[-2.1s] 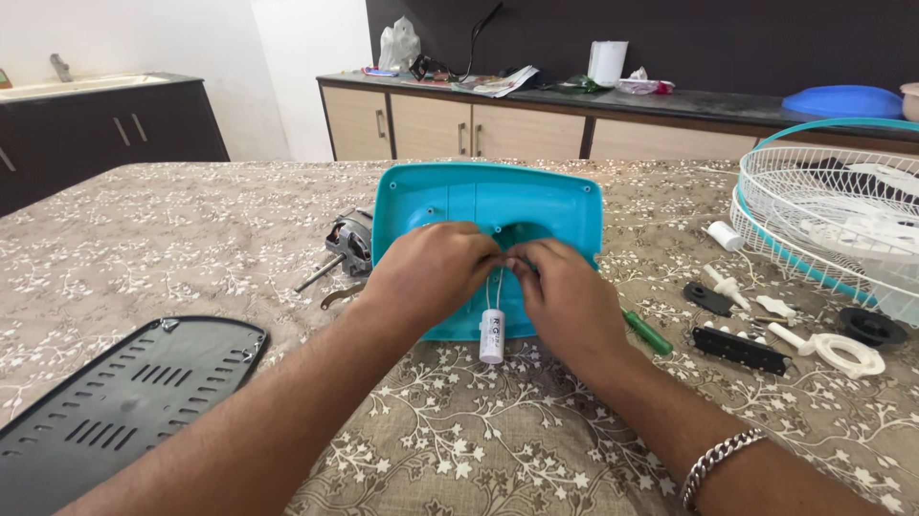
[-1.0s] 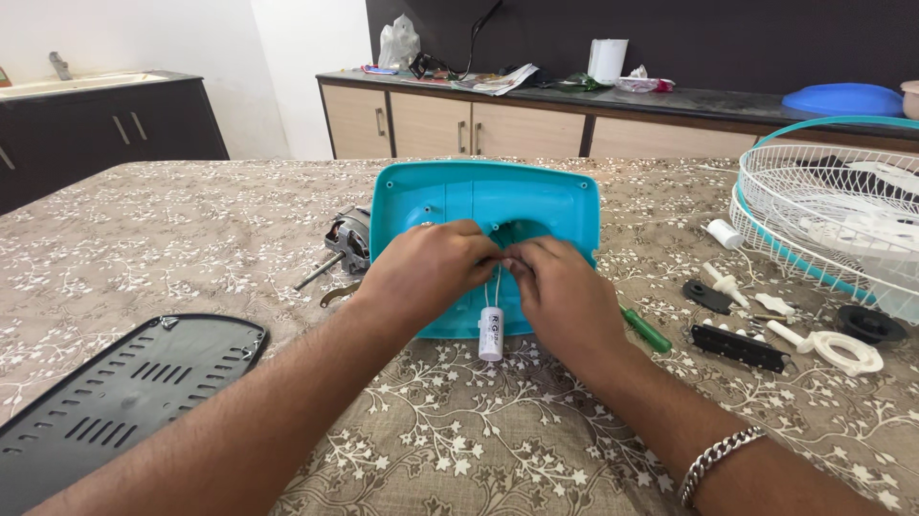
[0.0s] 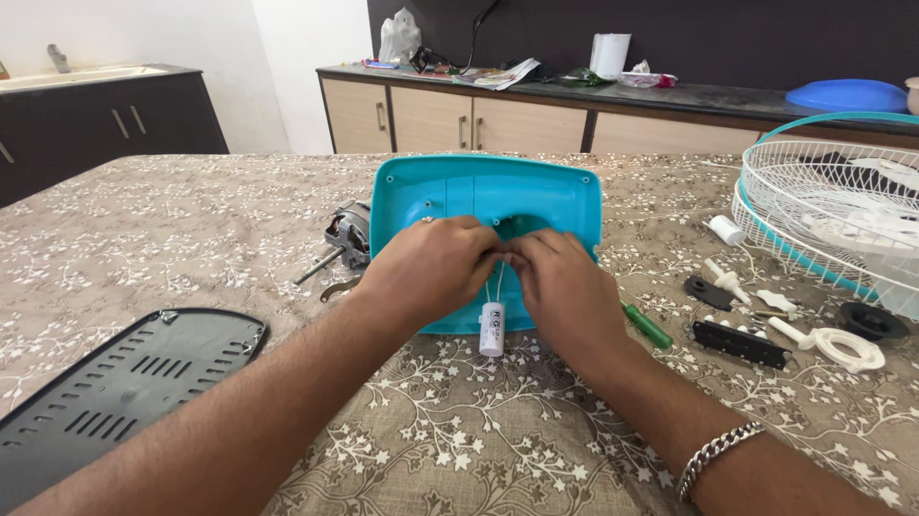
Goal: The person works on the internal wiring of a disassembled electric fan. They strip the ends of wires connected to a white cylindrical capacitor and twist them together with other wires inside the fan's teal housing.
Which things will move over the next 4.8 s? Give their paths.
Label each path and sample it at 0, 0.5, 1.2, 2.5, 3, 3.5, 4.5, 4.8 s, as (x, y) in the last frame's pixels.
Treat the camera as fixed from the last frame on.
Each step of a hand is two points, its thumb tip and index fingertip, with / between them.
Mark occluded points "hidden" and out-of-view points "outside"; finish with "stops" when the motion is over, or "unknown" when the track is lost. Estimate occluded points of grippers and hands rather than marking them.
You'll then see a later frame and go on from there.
white cylindrical capacitor with wires: (491, 328) (492, 330) (490, 328) (495, 331) (497, 328) (508, 310) (514, 321) (505, 321)
left hand: (499, 263)/(490, 256) (489, 260)/(485, 255) (490, 253)/(486, 264) (498, 287)/(467, 258) (496, 281)/(470, 251) (514, 242)/(509, 237) (512, 253)/(506, 246) (509, 256)/(504, 247)
right hand: (514, 261)/(514, 253) (512, 261)/(510, 253) (508, 259)/(508, 251) (522, 247)/(519, 240) (523, 248)/(518, 242) (532, 243)/(528, 239) (529, 243)/(525, 236) (526, 247)/(522, 242)

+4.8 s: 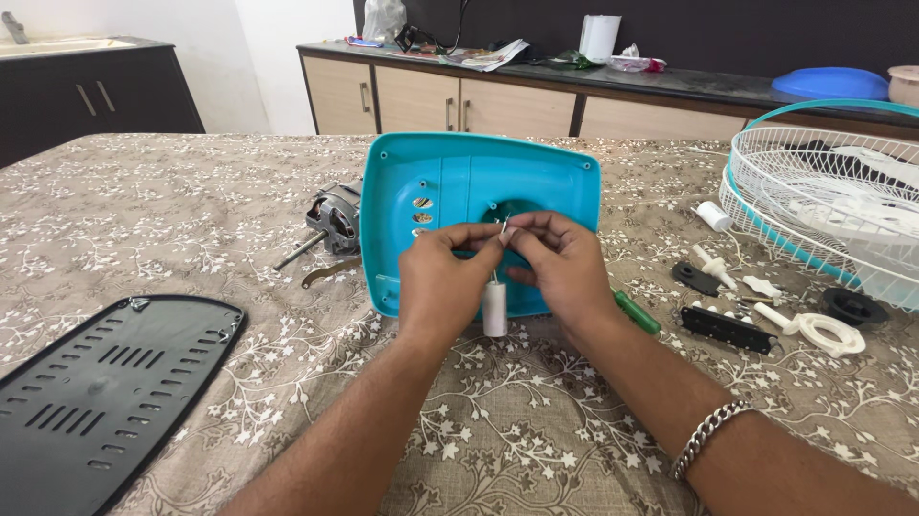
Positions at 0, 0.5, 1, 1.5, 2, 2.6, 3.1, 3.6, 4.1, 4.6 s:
white cylindrical capacitor with wires: (494, 308) (488, 309) (487, 308) (485, 311) (488, 312) (480, 312) (491, 319) (497, 310) (505, 308) (518, 310)
left hand: (499, 240)/(493, 231) (492, 243)/(489, 228) (490, 239)/(486, 226) (494, 239)/(491, 232) (497, 233)/(507, 215) (488, 230)/(508, 224) (486, 230)/(502, 225) (482, 214)/(487, 207) (483, 215)/(483, 221) (483, 223)/(480, 242)
right hand: (516, 231)/(512, 226) (511, 231)/(502, 226) (513, 230)/(502, 225) (510, 234)/(499, 229) (508, 231)/(500, 235) (506, 235)/(491, 241) (509, 240)/(497, 243) (509, 220)/(495, 226) (503, 223)/(496, 211) (503, 232)/(494, 227)

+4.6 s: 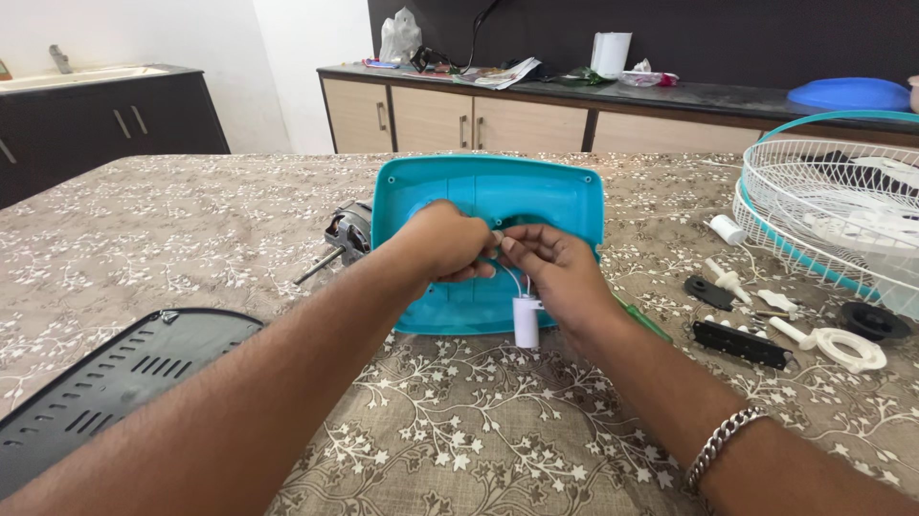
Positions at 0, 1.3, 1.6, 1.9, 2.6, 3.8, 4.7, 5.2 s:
left hand: (491, 237)/(489, 255) (496, 235)/(494, 239) (498, 234)/(501, 252) (483, 233)/(484, 220) (494, 238)/(494, 235) stops

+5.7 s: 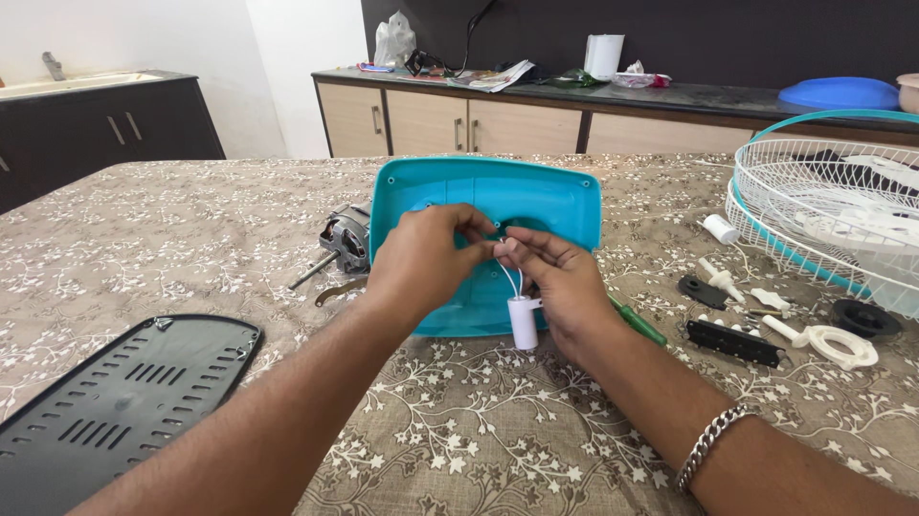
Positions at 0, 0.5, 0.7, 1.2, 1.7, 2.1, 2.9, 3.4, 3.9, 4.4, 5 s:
left hand: (495, 251)/(486, 232) (492, 252)/(487, 238) (504, 254)/(487, 249) (499, 256)/(491, 235) (502, 255)/(490, 234) (502, 258)/(493, 251) (483, 248)/(488, 236) (493, 249)/(487, 247) (496, 247)/(495, 261) (478, 225)/(474, 226) (329, 210)/(340, 227)
right hand: (514, 245)/(505, 236) (513, 246)/(506, 238) (509, 247)/(504, 236) (508, 244)/(502, 235) (507, 245)/(500, 236) (506, 248)/(499, 240) (511, 246)/(502, 237) (506, 246)/(497, 235) (507, 249)/(498, 238) (509, 243)/(511, 237) (625, 244)/(626, 238)

